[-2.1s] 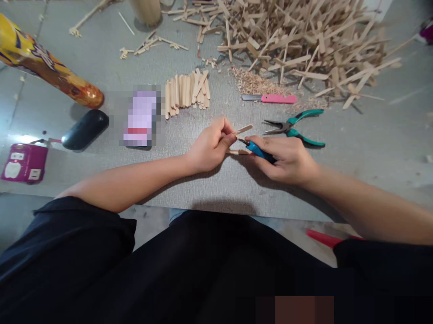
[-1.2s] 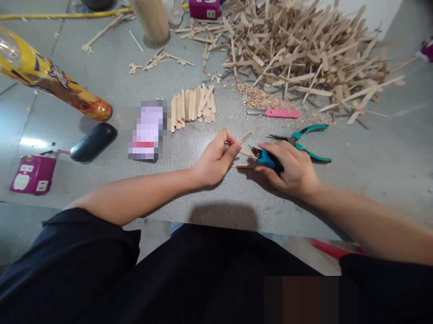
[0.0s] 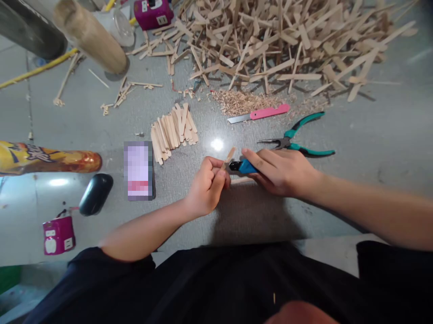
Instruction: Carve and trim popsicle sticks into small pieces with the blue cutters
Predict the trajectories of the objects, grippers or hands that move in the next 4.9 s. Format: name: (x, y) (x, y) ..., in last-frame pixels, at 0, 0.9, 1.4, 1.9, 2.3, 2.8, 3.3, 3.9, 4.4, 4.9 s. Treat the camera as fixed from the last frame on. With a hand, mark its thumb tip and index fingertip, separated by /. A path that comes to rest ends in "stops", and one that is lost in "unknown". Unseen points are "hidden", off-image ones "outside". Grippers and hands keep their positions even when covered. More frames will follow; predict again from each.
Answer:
blue utility knife: (250, 167) (260, 182) (260, 179) (261, 180) (266, 169) (270, 173) (263, 173) stops
flat popsicle stick: (228, 159) (229, 159) (226, 158) (228, 159) (221, 161) (220, 159) (219, 157) (221, 164) (224, 161) (221, 160)
right hand: (249, 171)/(242, 151) (252, 167)/(243, 145) (253, 166)/(247, 141) (255, 164)/(247, 140) (256, 160)/(251, 135) (257, 160)/(257, 148) (256, 163)/(258, 165) (256, 166)/(254, 169) (263, 160)/(252, 165) (262, 161)/(253, 159)

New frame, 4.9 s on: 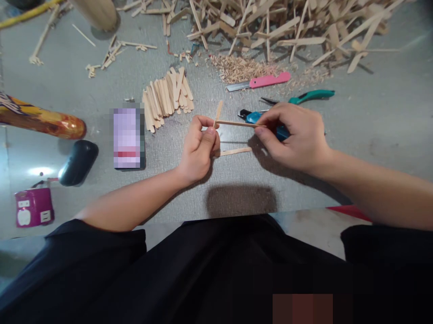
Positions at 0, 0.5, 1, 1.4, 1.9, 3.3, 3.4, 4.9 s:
flat popsicle stick: (216, 118) (219, 119) (232, 130) (238, 133) (239, 133) (236, 129) (225, 119) (208, 118)
slotted popsicle stick: (239, 124) (242, 123) (236, 132) (230, 133) (230, 132) (228, 129) (219, 121) (206, 105)
notched popsicle stick: (235, 151) (235, 151) (235, 151) (235, 151) (235, 151) (235, 151) (235, 151) (227, 108)
left hand: (221, 122)/(214, 132) (219, 123)/(216, 134) (234, 141)/(223, 141) (237, 142)/(230, 144) (236, 146)/(231, 145) (235, 139)/(232, 139) (226, 126)/(223, 133) (203, 101)/(204, 108)
right hand: (259, 127)/(249, 128) (259, 128)/(251, 129) (261, 137)/(259, 140) (251, 138)/(251, 144) (252, 138)/(249, 144) (242, 146)/(243, 139) (243, 147)/(244, 133) (245, 108)/(239, 109)

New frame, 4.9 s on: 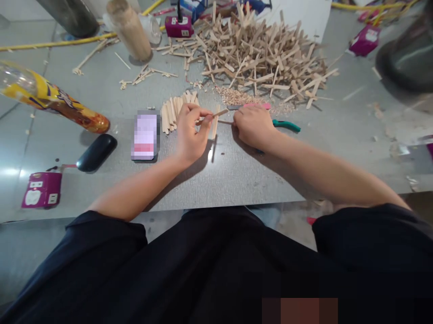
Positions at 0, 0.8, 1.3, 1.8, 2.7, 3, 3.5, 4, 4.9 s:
blue utility knife: (252, 130) (252, 130) (252, 121) (259, 130) (262, 136) (257, 155) (271, 152) (274, 148) (252, 131)
flat popsicle stick: (214, 124) (200, 127) stops
slotted popsicle stick: (214, 115) (195, 127) stops
notched popsicle stick: (226, 122) (229, 152) (228, 148) (227, 147) (225, 148) hidden hidden hidden (224, 157)
left hand: (212, 113)/(211, 119) (220, 162)/(220, 156) (219, 165)/(223, 161) (211, 160)/(225, 153) (219, 173)/(233, 156) (234, 197)/(248, 169) (232, 189)/(246, 172) (227, 186)/(242, 177) (218, 163)/(225, 159)
right hand: (239, 124)/(235, 124) (235, 149)/(233, 153) (247, 133)/(250, 120) (256, 131)/(264, 115) (267, 114)/(235, 114) (249, 133)/(220, 133) (258, 125)/(227, 120) (261, 119)/(230, 116) (258, 117)/(242, 139)

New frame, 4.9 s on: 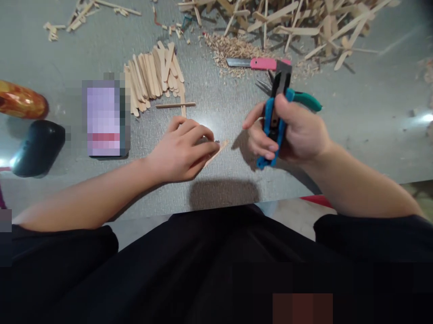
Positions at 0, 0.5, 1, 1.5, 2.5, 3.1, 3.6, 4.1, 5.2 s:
blue utility knife: (275, 119) (266, 113) (335, 64) (367, 41) (320, 67) (294, 104) (305, 126) (294, 148) (303, 137)
notched popsicle stick: (218, 151) (213, 142) (214, 156) (246, 156) (228, 135) (216, 141) (214, 151) (216, 155) (219, 159)
left hand: (210, 156)/(220, 149) (207, 151)/(207, 146) (200, 149)/(202, 155) (236, 153)/(229, 156) (211, 137)/(214, 134) (210, 150)/(211, 146) (217, 159)/(220, 144) (222, 173)/(218, 143) (216, 169)/(228, 151)
right hand: (274, 86)/(245, 124) (256, 122)/(258, 100) (318, 60)/(311, 49) (363, 16)/(352, 29) (309, 68)/(327, 30) (294, 103)/(271, 71) (257, 140)/(249, 124) (258, 175)/(246, 148) (280, 155)/(272, 117)

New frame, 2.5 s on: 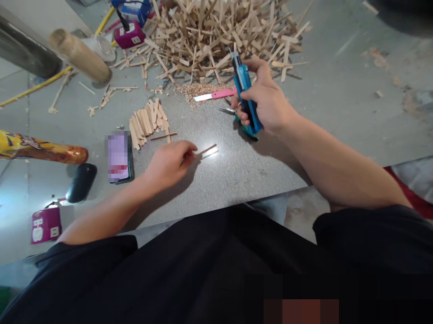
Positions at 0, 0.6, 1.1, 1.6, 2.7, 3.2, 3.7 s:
blue utility knife: (246, 93) (230, 122) (232, 136) (226, 153) (229, 144) (230, 161) (234, 165)
notched popsicle stick: (206, 150) (197, 157) (198, 165) (200, 168) stops
left hand: (192, 155)/(195, 152) (193, 165)/(194, 162) (200, 172)/(203, 158) (207, 183)/(200, 158) (201, 180)/(208, 164) (207, 189)/(206, 157) (206, 188)/(206, 159)
right hand: (234, 97)/(241, 71) (227, 122)/(211, 104) (211, 152)/(205, 141) (213, 178)/(203, 159) (226, 160)/(211, 135) (213, 173)/(198, 163) (211, 174)/(203, 164)

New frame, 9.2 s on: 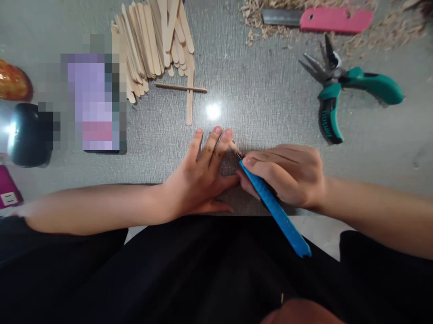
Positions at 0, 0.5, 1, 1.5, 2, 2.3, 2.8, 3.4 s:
blue utility knife: (274, 207) (280, 205) (281, 209) (281, 209) (283, 209) (288, 208) (281, 209) (295, 205)
left hand: (230, 204)/(237, 165) (228, 205)/(238, 165) (228, 206)/(240, 165) (229, 205)/(242, 163) (229, 204)/(243, 162) (230, 204)/(244, 162) (227, 205)/(243, 162) (222, 207)/(249, 165)
right hand: (242, 169)/(245, 175) (245, 170)/(246, 172) (245, 172)/(249, 177) (248, 171)/(248, 177) (248, 172)/(248, 177) (251, 168)/(249, 174) (248, 170)/(253, 178) (254, 167)/(252, 176)

